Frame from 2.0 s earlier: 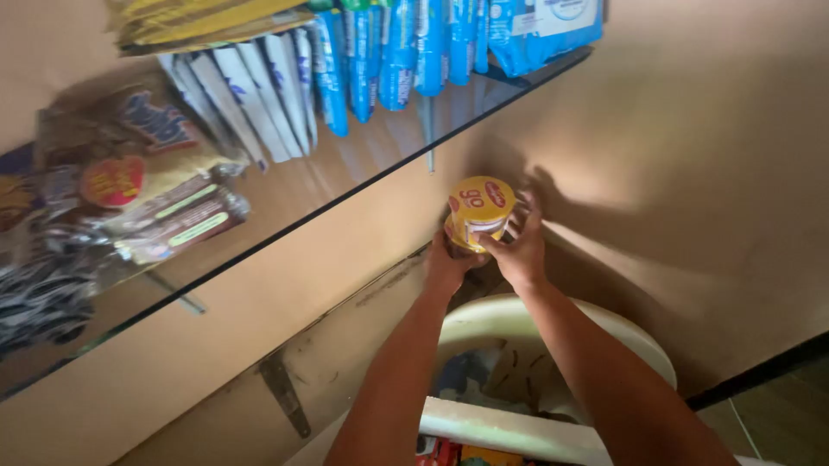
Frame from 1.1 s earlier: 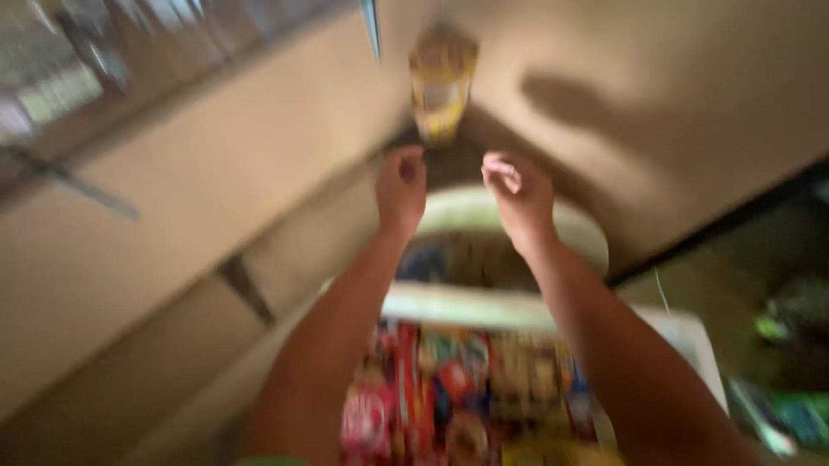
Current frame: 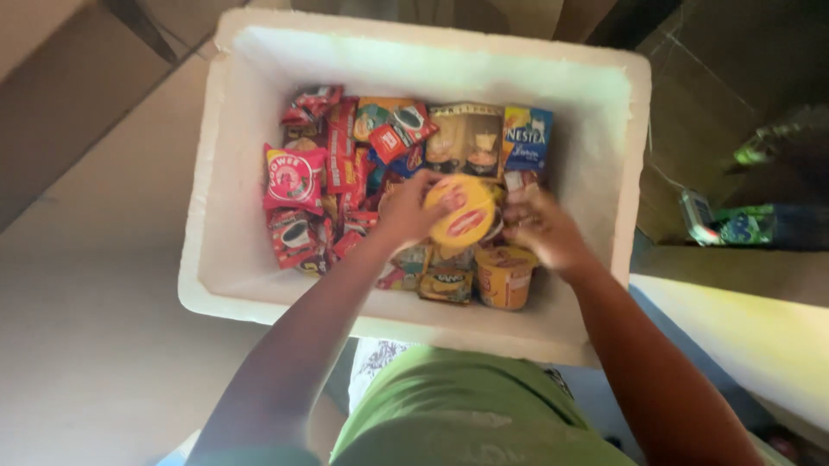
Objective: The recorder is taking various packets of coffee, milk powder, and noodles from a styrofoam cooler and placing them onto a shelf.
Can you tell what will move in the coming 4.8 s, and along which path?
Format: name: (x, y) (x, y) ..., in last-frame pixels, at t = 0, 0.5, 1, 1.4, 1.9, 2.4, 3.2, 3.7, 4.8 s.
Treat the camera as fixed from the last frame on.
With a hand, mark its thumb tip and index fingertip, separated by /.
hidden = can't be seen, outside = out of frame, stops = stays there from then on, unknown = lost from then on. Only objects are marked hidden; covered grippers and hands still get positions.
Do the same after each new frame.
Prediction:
yellow noodle cup: (460, 211) (432, 232) (455, 219) (472, 212) (426, 84) outside outside outside outside
yellow noodle cup: (505, 277) (497, 271) (496, 245) (533, 167) outside outside outside outside outside
left hand: (450, 207)/(440, 183) (422, 258)/(418, 198) (460, 251)/(440, 195) (461, 247)/(447, 189) (459, 125)/(396, 35) outside outside outside outside
right hand: (511, 231)/(511, 200) (488, 273)/(506, 244) (505, 258)/(524, 217) (540, 191)/(569, 153) (469, 86)/outside outside outside outside outside

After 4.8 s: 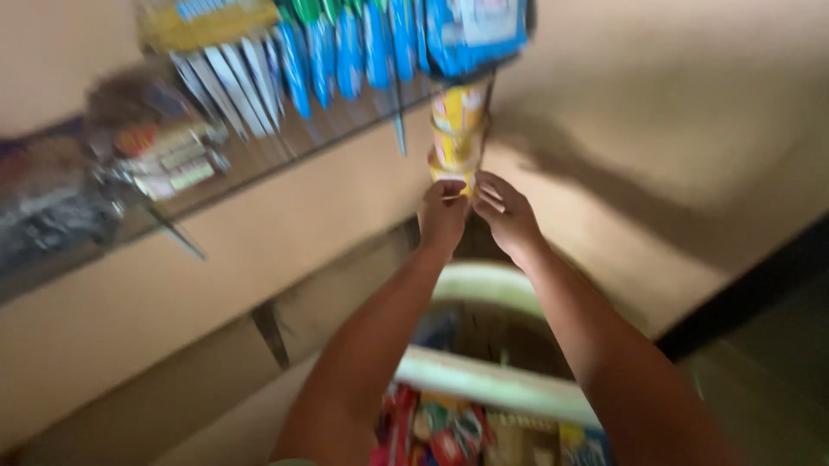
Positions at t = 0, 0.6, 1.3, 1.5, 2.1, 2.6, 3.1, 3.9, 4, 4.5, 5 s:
bunch of red Nescafe sachets: hidden hidden hidden hidden hidden hidden (534, 456) (518, 459) (516, 460) (486, 453) (505, 456)
gold twin-pack coffee sachet strip: (521, 440) (521, 440) (521, 445) (511, 458) outside outside stops
gold twin-pack coffee sachet strip: hidden hidden hidden (544, 459) (544, 459) (544, 459) (499, 456) outside stops
left hand: (463, 196)/(460, 186) (501, 429)/(499, 420) outside/(492, 439) (486, 448)/(484, 432) outside outside/(563, 449) outside/(480, 454) outside/(436, 432) (461, 455)/(440, 420) (399, 406)/(454, 380) outside/(460, 407)
right hand: (476, 202)/(480, 175) (513, 434)/(512, 414) outside outside outside outside (562, 457)/(575, 448) outside/(540, 439) outside/(539, 431) outside/(544, 421) outside/(585, 349)

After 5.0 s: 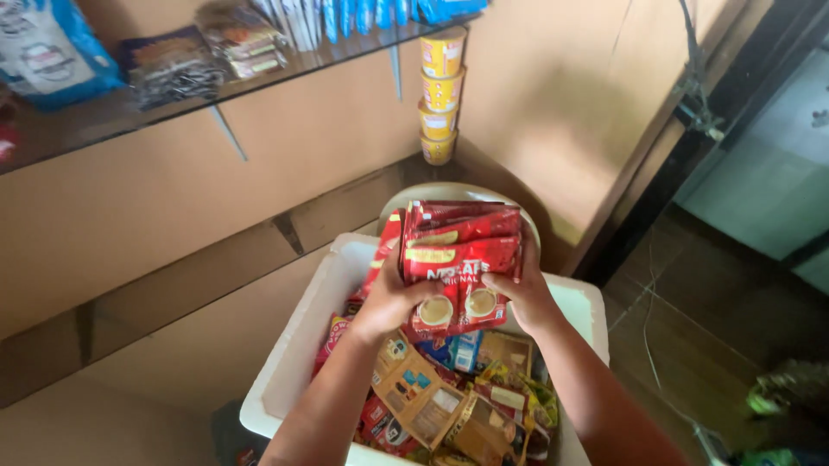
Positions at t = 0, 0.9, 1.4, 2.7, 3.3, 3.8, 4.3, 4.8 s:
bunch of red Nescafe sachets: (460, 269) (470, 237) (432, 239) (378, 149) (371, 156) (372, 163) (372, 173) (370, 161)
left hand: (443, 291)/(434, 239) (415, 278)/(408, 249) (382, 206)/(380, 177) (379, 168)/(377, 168) (378, 177)/(375, 179) (373, 188)/(369, 189) (374, 195)/(368, 199) (374, 199)/(349, 195)
right hand: (486, 276)/(514, 218) (508, 241)/(509, 205) (479, 230)/(478, 197) (420, 170)/(420, 150) (416, 176)/(419, 161) (413, 190)/(414, 173) (407, 199)/(410, 183) (397, 194)/(400, 183)

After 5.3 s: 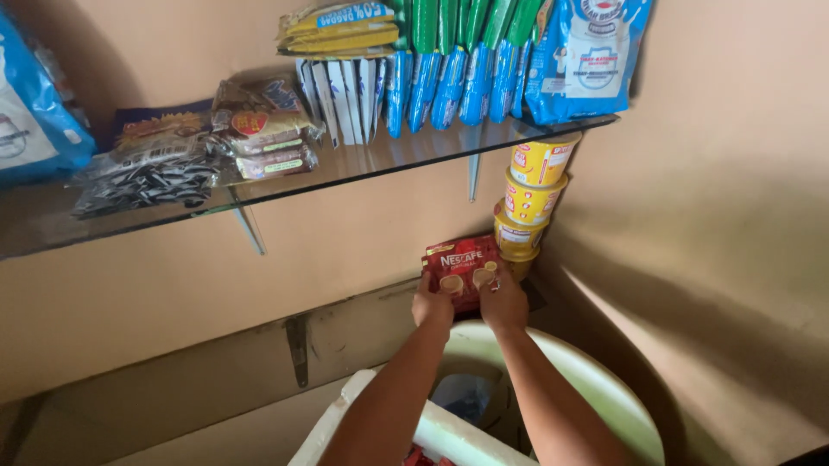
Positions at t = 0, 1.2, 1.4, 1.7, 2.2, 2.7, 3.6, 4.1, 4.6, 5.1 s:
bunch of red Nescafe sachets: (462, 271) (485, 246) stops
left hand: (446, 287)/(427, 271) (562, 461)/(565, 449) outside outside outside outside outside outside/(424, 427) outside outside/(381, 465)
right hand: (482, 278)/(494, 265) outside/(571, 452) outside outside outside outside outside outside outside outside

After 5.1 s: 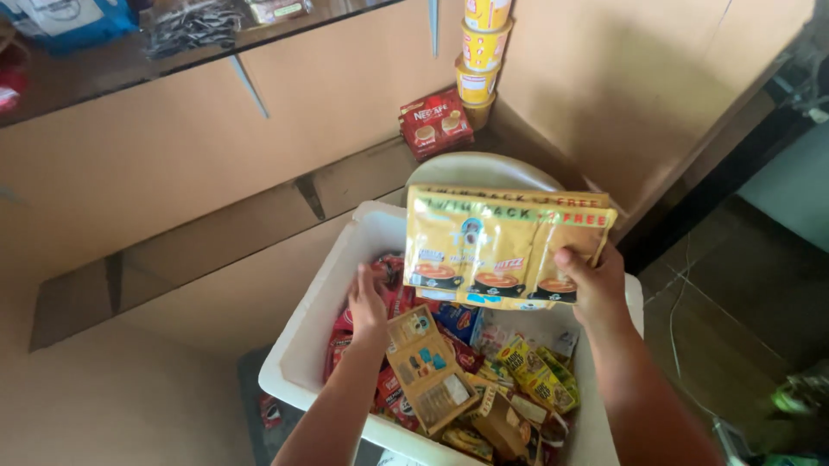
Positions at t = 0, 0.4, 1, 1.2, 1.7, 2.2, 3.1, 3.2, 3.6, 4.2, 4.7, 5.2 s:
bunch of gold twin-pack coffee sachets: (508, 249) (489, 256) (443, 226) (401, 205) (348, 170) (351, 163) (360, 172) stops
gold twin-pack coffee sachet strip: (500, 423) (500, 423) (500, 423) (500, 423) (500, 423) (500, 423) (500, 423) (500, 423) (500, 423) (490, 403) (440, 364) (412, 314)
gold twin-pack coffee sachet strip: (429, 369) (429, 369) (429, 369) (429, 369) (429, 369) (429, 369) (429, 369) (429, 369) (432, 361) (521, 327) (516, 323) (494, 320)
left hand: (369, 271)/(389, 274) (362, 233)/(420, 226) (410, 238)/(399, 213) (366, 214)/(362, 201) (324, 183)/(324, 181) (322, 183)/(301, 187) (440, 256)/(439, 247) (444, 302)/(440, 293) (418, 335)/(416, 324) (493, 391)/(479, 371) (431, 355)/(439, 348) (469, 319)/(459, 312)
right hand: (563, 253)/(566, 229) (554, 253)/(545, 234) (497, 204)/(508, 176) (452, 176)/(446, 175) (404, 174)/(409, 160) (387, 196)/(386, 172) (456, 272)/(452, 266) (470, 310)/(464, 303) (459, 379)/(464, 358) (532, 319)/(521, 317) (539, 317)/(524, 310) (511, 303)/(492, 299)

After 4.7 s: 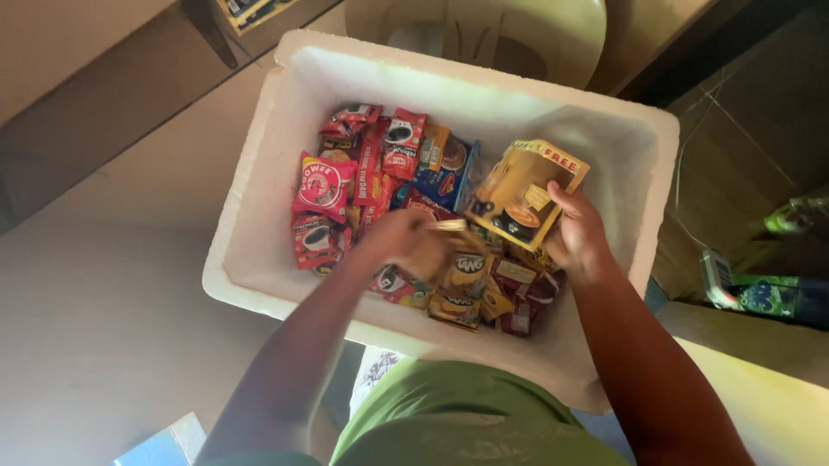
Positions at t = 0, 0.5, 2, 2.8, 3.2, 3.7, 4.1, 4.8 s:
gold twin-pack coffee sachet strip: (434, 249) (391, 208) (391, 208) (391, 208) (391, 208) (408, 208) (437, 183) (374, 97)
gold twin-pack coffee sachet strip: (525, 194) (499, 196) outside outside stops
left hand: (423, 233)/(431, 222) (465, 196)/(452, 181) (273, 28)/(256, 19) (308, 42)/(283, 13) (438, 207)/(405, 152) (395, 198)/(392, 177) (426, 176)/(423, 168) (357, 139)/(359, 118)
right hand: (554, 182)/(534, 172) (522, 176)/(495, 169) outside (360, 12)/outside (466, 189)/(463, 186) (443, 233)/(445, 197) (471, 170)/(467, 152) (465, 79)/(455, 65)

